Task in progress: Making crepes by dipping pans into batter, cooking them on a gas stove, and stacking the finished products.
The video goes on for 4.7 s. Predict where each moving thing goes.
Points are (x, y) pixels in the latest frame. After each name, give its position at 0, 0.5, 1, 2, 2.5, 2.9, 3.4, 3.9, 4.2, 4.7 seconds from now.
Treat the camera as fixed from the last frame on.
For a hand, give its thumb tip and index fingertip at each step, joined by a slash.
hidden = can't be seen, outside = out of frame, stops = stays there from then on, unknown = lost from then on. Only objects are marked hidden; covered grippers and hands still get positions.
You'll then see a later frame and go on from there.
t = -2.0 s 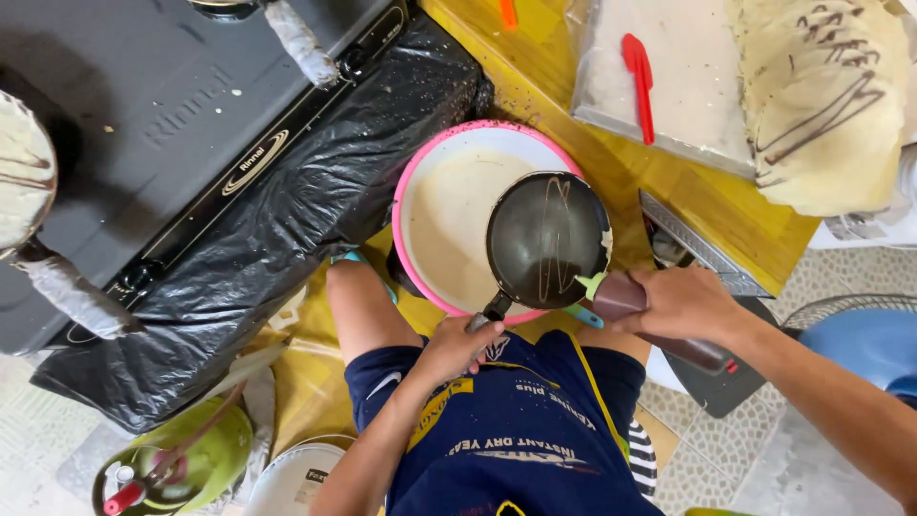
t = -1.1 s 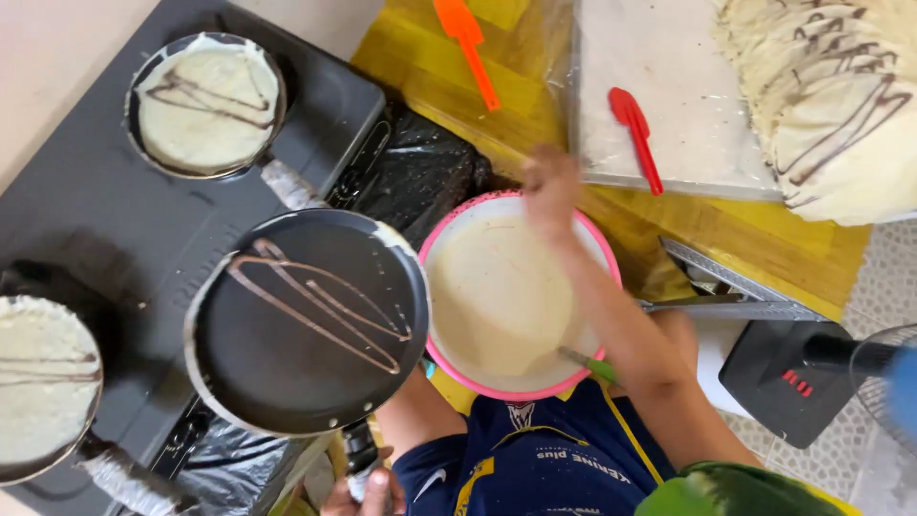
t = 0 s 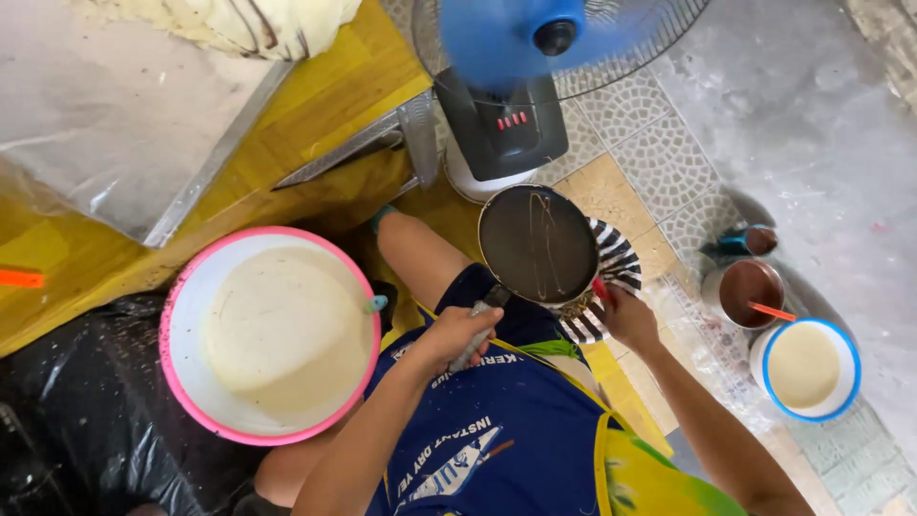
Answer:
small black frying pan with wrapped handle: (537, 245) (195, 362) (175, 450) (177, 423) (149, 446) (135, 408) (217, 376) (217, 374) (210, 406) (231, 405)
ladle with green handle: (372, 304) (372, 304) (365, 324) (226, 367) (125, 415) (199, 401) (232, 317) (239, 285) (331, 302) (372, 320)
red spatula: (602, 292) (301, 185) (133, 169) stops
crepe with chocolate zigzag: hidden hidden hidden hidden hidden hidden (222, 375) (219, 372) (208, 400) (231, 401)
left hand: (498, 312)/(490, 338) (328, 434)/(342, 449) (299, 473)/(324, 493) (257, 459)/(290, 467) (262, 464)/(301, 448) (254, 418)/(291, 409) (301, 425)/(326, 433) (308, 428)/(332, 432) (295, 467)/(291, 493) (298, 466)/(299, 476)
right hand: (602, 290)/(605, 283) (353, 192)/(338, 168) (377, 292)/(361, 269) (329, 281)/(286, 281) (257, 309)/(207, 322) (306, 316)/(260, 323) (329, 282)/(300, 260) (334, 260)/(311, 237) (370, 276)/(367, 259) (394, 306)/(398, 302)

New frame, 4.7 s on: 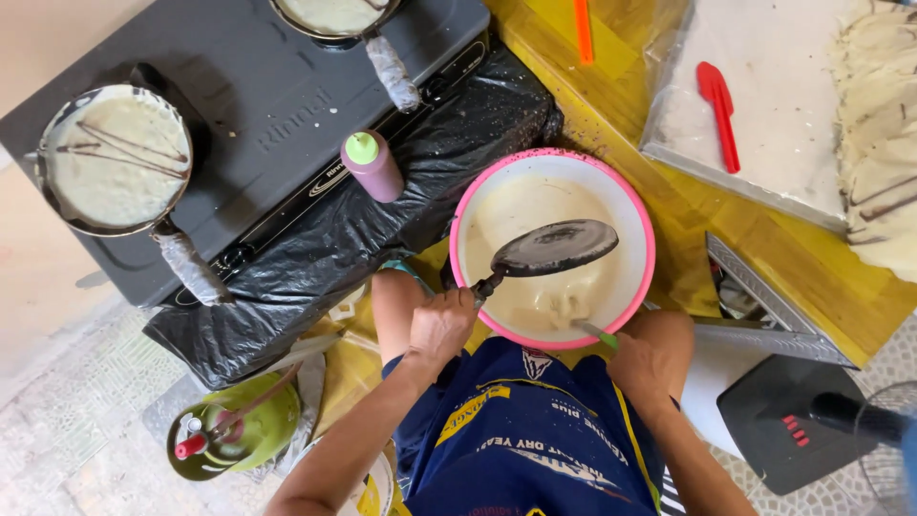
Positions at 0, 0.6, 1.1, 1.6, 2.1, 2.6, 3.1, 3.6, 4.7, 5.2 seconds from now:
small black frying pan with wrapped handle: (555, 248) (524, 223) outside outside outside outside stops
small black frying pan with wrapped handle: (334, 9) (334, 9) outside outside outside (708, 58) (177, 226) (298, 209) (510, 202) (231, 237)
chocolate squeeze bottle with green cap: (372, 166) (372, 166) (372, 166) (372, 166) (372, 166) (372, 166) (378, 165) (419, 178) (651, 267) (376, 170)
crepe with chocolate zigzag: (334, 10) (334, 10) outside outside outside outside stops
crepe with chocolate zigzag: (557, 247) (520, 226) outside outside outside outside stops
left hand: (471, 301)/(461, 303) (498, 308)/(483, 325) (406, 65)/(421, 91) (358, 55)/(381, 72) (348, 64)/(381, 78) (537, 168)/(532, 172) (310, 340)/(306, 342) (357, 330)/(362, 346) (473, 324)/(472, 339) (334, 364)/(335, 363)
right hand: (611, 349)/(608, 348) (433, 98)/(440, 96) (582, 60)/(554, 58) (831, 317)/(818, 288) (863, 318)/outside (686, 229)/(638, 232) (372, 194)/(417, 126) (402, 195)/(426, 152) (598, 267)/(634, 230) (373, 200)/(391, 149)

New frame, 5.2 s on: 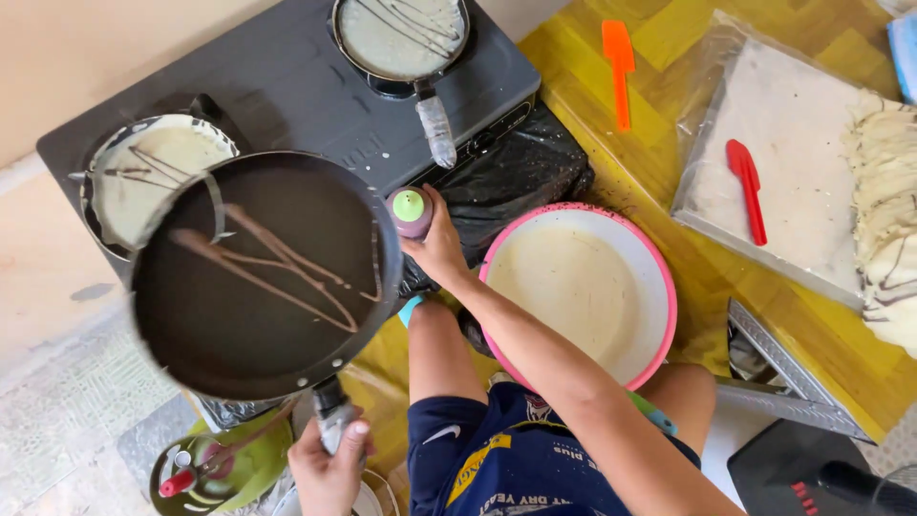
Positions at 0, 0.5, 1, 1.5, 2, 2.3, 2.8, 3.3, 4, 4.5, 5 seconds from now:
small black frying pan with wrapped handle: (265, 275) (534, 294) (553, 274) (563, 260) (549, 239) (614, 244) (645, 295) (604, 277) (605, 309) (584, 294) (352, 133)
small black frying pan with wrapped handle: (155, 179) (155, 179) (155, 179) (155, 179) (155, 179) (155, 179) (155, 179) (155, 179) (155, 179) (155, 179) (113, 105)
ladle with green handle: (648, 411) (620, 370) (700, 351) (660, 312) (669, 290) (667, 317) (711, 304) (729, 313) (619, 389) hidden hidden
crepe with chocolate zigzag: (152, 175) (152, 175) (152, 175) (152, 175) (152, 175) (152, 175) (152, 175) (152, 175) (152, 175) (152, 175) (105, 103)
left hand: (361, 414)/(359, 412) (491, 375)/(477, 386) (494, 337)/(463, 337) (520, 320)/(511, 343) (522, 340)/(534, 355) (567, 320)/(571, 345) (578, 363)/(558, 376) (543, 357)/(525, 363) (506, 353)/(499, 353) (504, 361)/(499, 360) (347, 283)/(363, 294)
right hand: (405, 242)/(427, 194) (645, 380)/(645, 386) (759, 390)/(757, 372) (724, 369)/(717, 338) (738, 357)/(729, 326) (736, 381)/(726, 350) (733, 380)/(749, 345) (751, 384)/(764, 356) (628, 395)/(634, 394) (376, 356)/(372, 326) (248, 246)/(233, 252)

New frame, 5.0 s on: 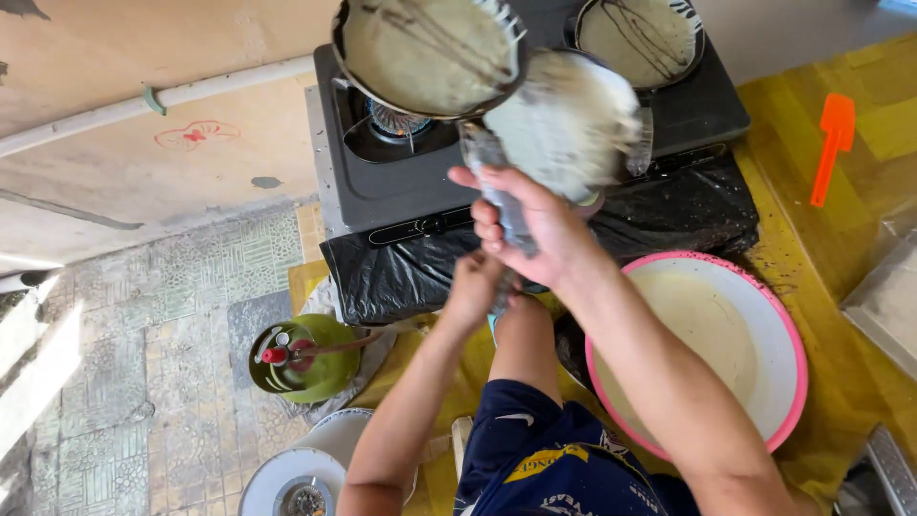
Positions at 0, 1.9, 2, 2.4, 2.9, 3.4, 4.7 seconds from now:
small black frying pan with wrapped handle: (562, 126) (411, 120) stops
small black frying pan with wrapped handle: (428, 46) (839, 225) (687, 194) (457, 236) (684, 345) (763, 373) (681, 322)
chocolate squeeze bottle with green cap: (569, 213) (569, 213) (572, 212) (586, 207) (775, 425) outside (585, 217)
ladle with green handle: hidden hidden (739, 474) (739, 474) (739, 474) (739, 474) (746, 434)
crepe with chocolate zigzag: (428, 43) outside stops
left hand: (499, 249)/(505, 264) (772, 432)/(760, 377) (735, 411)/(720, 365) (475, 371)/(466, 391) (612, 411)/(594, 429) (672, 431)/(648, 446) (613, 388)/(585, 401)
right hand: (487, 176)/(460, 180) (805, 407)/(788, 390) (719, 378)/(684, 369) (558, 226)/(606, 190) (725, 419)/(759, 380) (821, 492)/(866, 475) (795, 478)/(791, 474)

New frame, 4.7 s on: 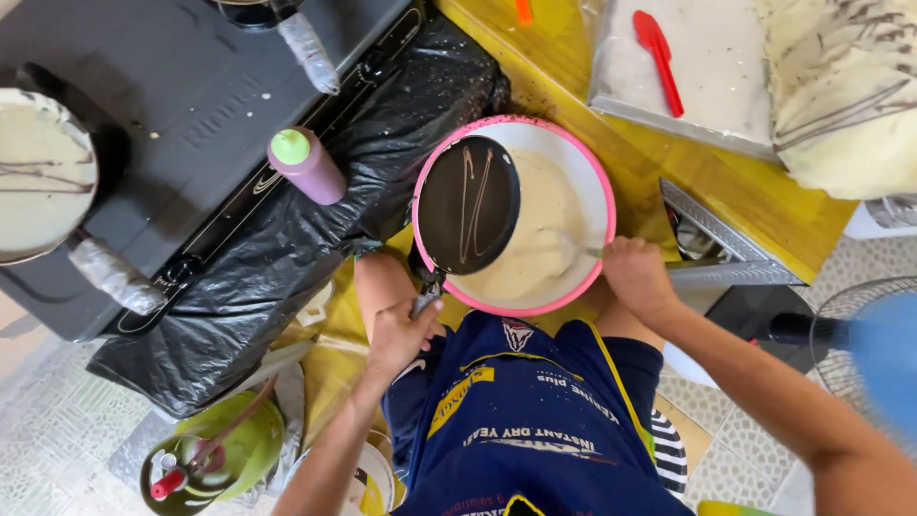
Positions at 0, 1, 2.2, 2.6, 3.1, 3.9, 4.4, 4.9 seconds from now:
small black frying pan with wrapped handle: (261, 6) (261, 6) (261, 6) (261, 6) (261, 6) (261, 6) (261, 6) outside
small black frying pan with wrapped handle: (468, 205) (450, 162) (559, 205) (576, 198) (570, 198) (523, 213) (495, 191) (455, 84)
ladle with green handle: (587, 251) (569, 180) (604, 204) (642, 200) (647, 203) (574, 280) (562, 278) (575, 283)
left hand: (442, 304)/(430, 329) (432, 248)/(434, 278) (509, 280)/(494, 302) (518, 295)/(508, 317) (510, 299)/(502, 322) (447, 279)/(434, 294) (458, 281)/(437, 291) (445, 205)/(448, 226)
right hand: (624, 266)/(621, 265) (654, 236)/(636, 206) (660, 267)/(671, 235) (706, 275)/(713, 247) (709, 275)/(718, 247) (610, 299)/(601, 280) (560, 264)/(574, 258) outside/(281, 20)

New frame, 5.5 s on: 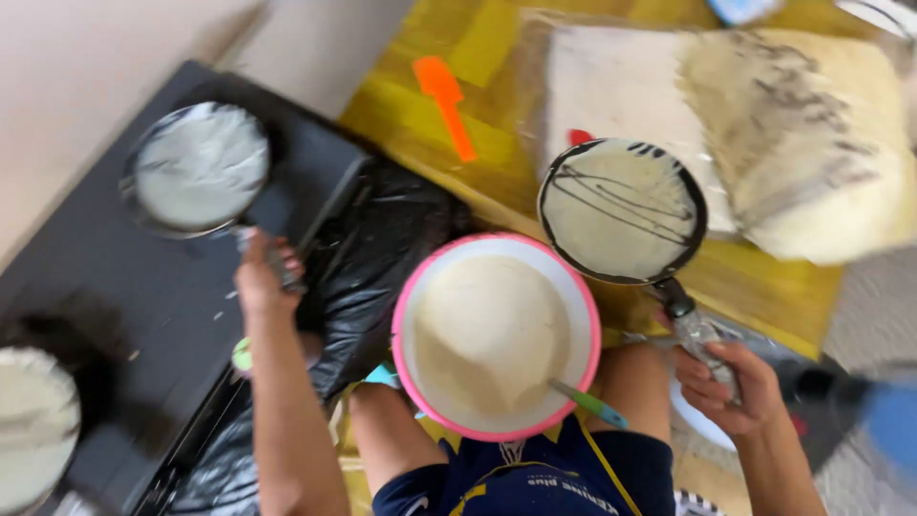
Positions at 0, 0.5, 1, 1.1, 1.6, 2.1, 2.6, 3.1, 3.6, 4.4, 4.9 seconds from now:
small black frying pan with wrapped handle: (622, 211) (855, 216) outside (876, 167) (134, 445) (306, 403) (545, 356) (276, 345) (273, 386) (458, 323) (464, 317)
small black frying pan with wrapped handle: (198, 169) (214, 179) stops
chocolate squeeze bottle with green cap: (294, 351) (294, 351) (294, 351) (294, 351) (294, 351) (397, 370) (659, 423) (465, 325) (391, 332) (290, 342) (290, 342)
ladle with green handle: (580, 398) (580, 398) (580, 398) (580, 398) (580, 398) (580, 398) (580, 398) (580, 398) (580, 398) (612, 369) (528, 367)
crepe with chocolate zigzag: (620, 209) (727, 208) (817, 206) stops
left hand: (258, 234)/(280, 247) (339, 337)/(416, 333) (465, 349)/(482, 343) (532, 359)/(524, 331) outside outside (517, 451)/(509, 454) (360, 481)/(368, 503) outside (429, 412)/(401, 424) (434, 395)/(436, 416)
right hand: (710, 346)/(658, 320) (775, 341)/(830, 318) (773, 310)/(808, 301) (723, 318)/(709, 315) (343, 368)/(355, 321) (371, 393)/(380, 322) (611, 429)/(622, 366) (436, 353)/(454, 292) (395, 366)/(392, 334) (675, 364)/(676, 359) (619, 376)/(599, 356)

